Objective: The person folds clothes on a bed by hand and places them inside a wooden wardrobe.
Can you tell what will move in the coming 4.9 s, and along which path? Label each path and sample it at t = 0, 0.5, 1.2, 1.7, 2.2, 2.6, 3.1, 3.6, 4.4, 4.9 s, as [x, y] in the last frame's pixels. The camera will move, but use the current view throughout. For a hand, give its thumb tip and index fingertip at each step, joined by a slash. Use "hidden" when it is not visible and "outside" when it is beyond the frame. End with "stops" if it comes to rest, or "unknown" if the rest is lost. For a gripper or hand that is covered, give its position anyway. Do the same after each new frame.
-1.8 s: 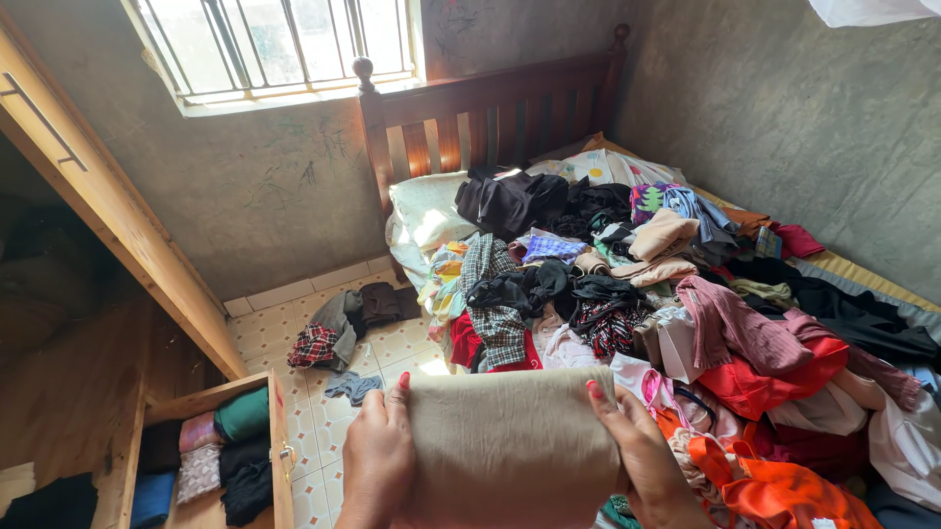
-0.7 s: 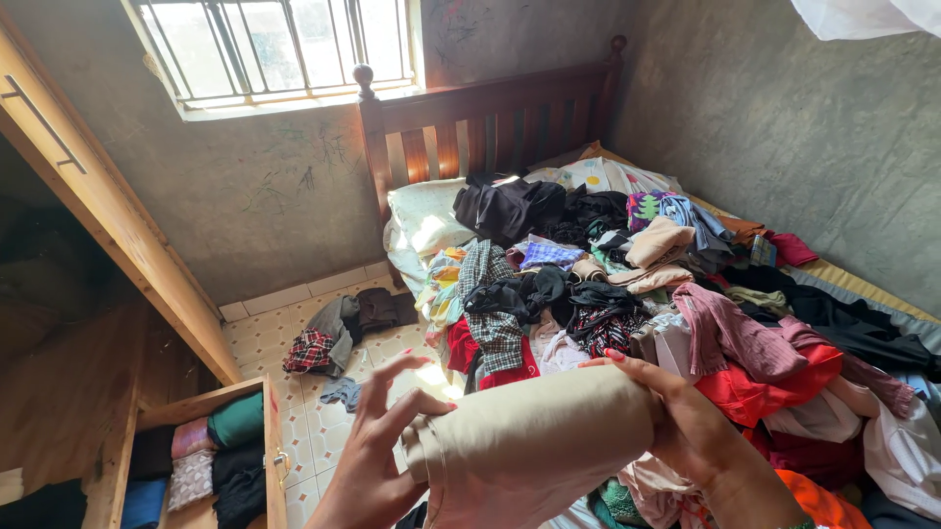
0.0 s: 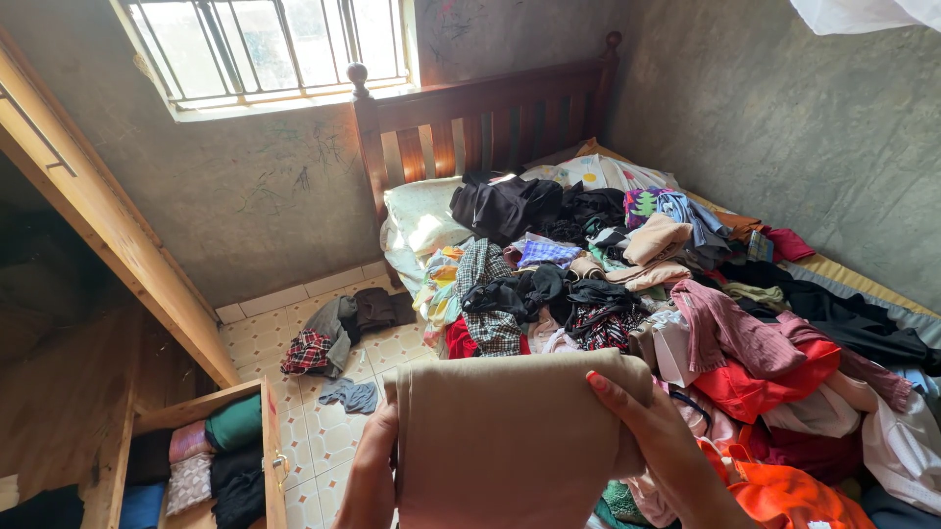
beige folded trousers: [512, 433] [498, 435] [480, 398] [507, 426] [503, 448] [502, 438] [501, 428] [474, 419] [467, 419] [412, 458]
left hand: [394, 399]/[430, 390] [406, 361]/[403, 365] [399, 392]/[371, 353] [416, 415]/[382, 333] [406, 416]/[414, 385] [396, 396]/[423, 393] [357, 387]/[363, 406] [377, 407]/[404, 386] [281, 440]/[348, 406] [307, 457]/[335, 450]
right hand: [602, 381]/[588, 373] [580, 408]/[564, 399] [584, 400]/[561, 397] [595, 391]/[564, 396] [628, 373]/[591, 380] [587, 409]/[577, 366] [580, 392]/[567, 375] [563, 400]/[534, 392] [560, 429]/[544, 408] [471, 446]/[481, 389]

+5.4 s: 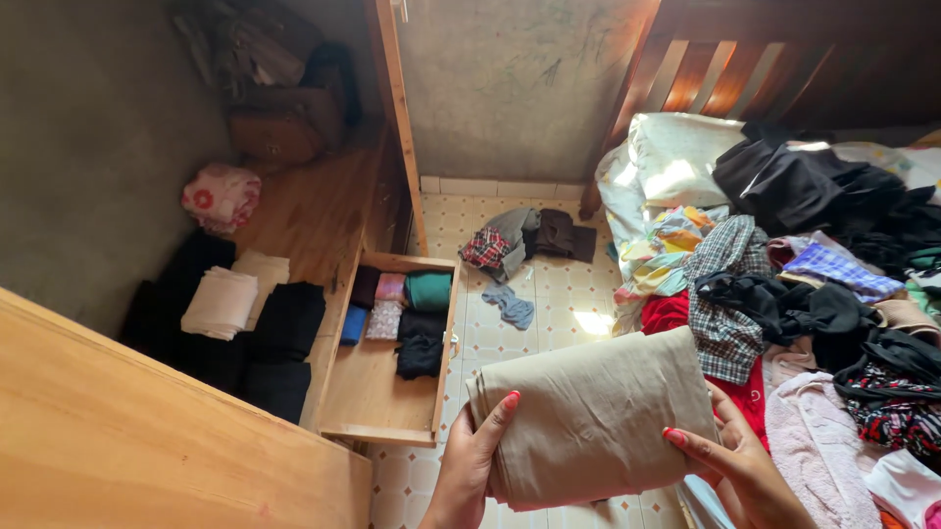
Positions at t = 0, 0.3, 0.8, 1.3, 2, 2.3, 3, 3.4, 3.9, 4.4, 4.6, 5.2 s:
beige folded trousers: [591, 419] [572, 382] [526, 297] [399, 217] [289, 205] [262, 207] [265, 219] [266, 208] [276, 216] hidden hidden hidden
small black garment: [578, 480] [578, 480] [578, 480] [578, 480] [578, 480] [578, 480] [578, 480] [578, 480] [578, 480] [578, 480] [578, 480] [581, 452]
left hand: [508, 401]/[512, 394] [521, 389]/[504, 359] [473, 333]/[461, 329] [369, 259]/[374, 262] [273, 234]/[277, 238] [252, 230]/[251, 235] [252, 242]/[240, 260] [290, 238]/[267, 223] [359, 264]/[343, 254] [495, 329]/[495, 325] [541, 382]/[540, 378] [579, 453]/[577, 451]
right hand: [678, 435]/[682, 384] [644, 413]/[648, 367] [594, 307]/[593, 280] [459, 221]/[458, 215] [357, 236]/[360, 241] [344, 249]/[345, 256] [337, 250]/[338, 256] [345, 230]/[343, 237] [431, 263]/[427, 271] [572, 335]/[566, 337] [616, 395]/[610, 395] [600, 489]/[598, 484]

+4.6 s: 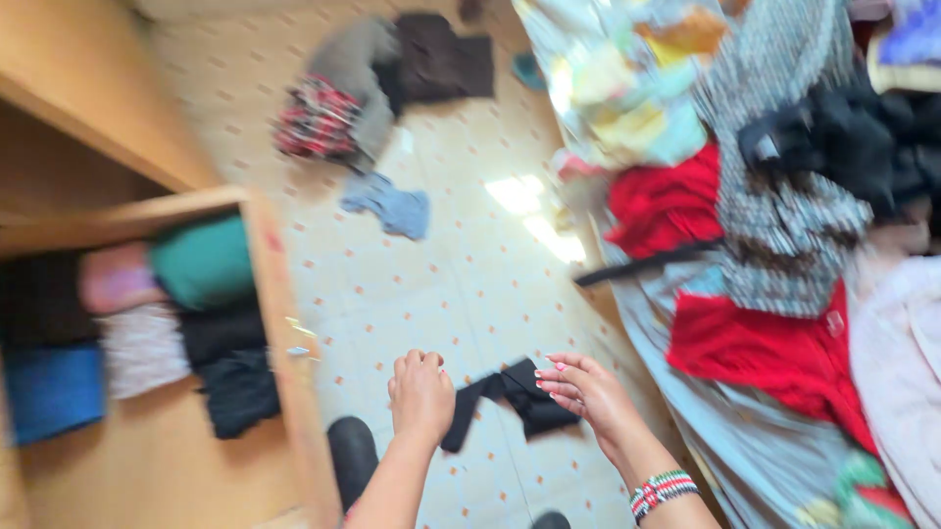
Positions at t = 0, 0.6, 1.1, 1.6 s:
small black garment: [515, 397] [517, 375] [513, 362] [553, 318]
left hand: [440, 376]/[437, 365] [516, 388]/[513, 383] [507, 379]/[502, 379] [560, 365]/[546, 301]
right hand: [565, 369]/[552, 361] [546, 408]/[543, 400] [532, 394]/[537, 380] [619, 366]/[592, 341]

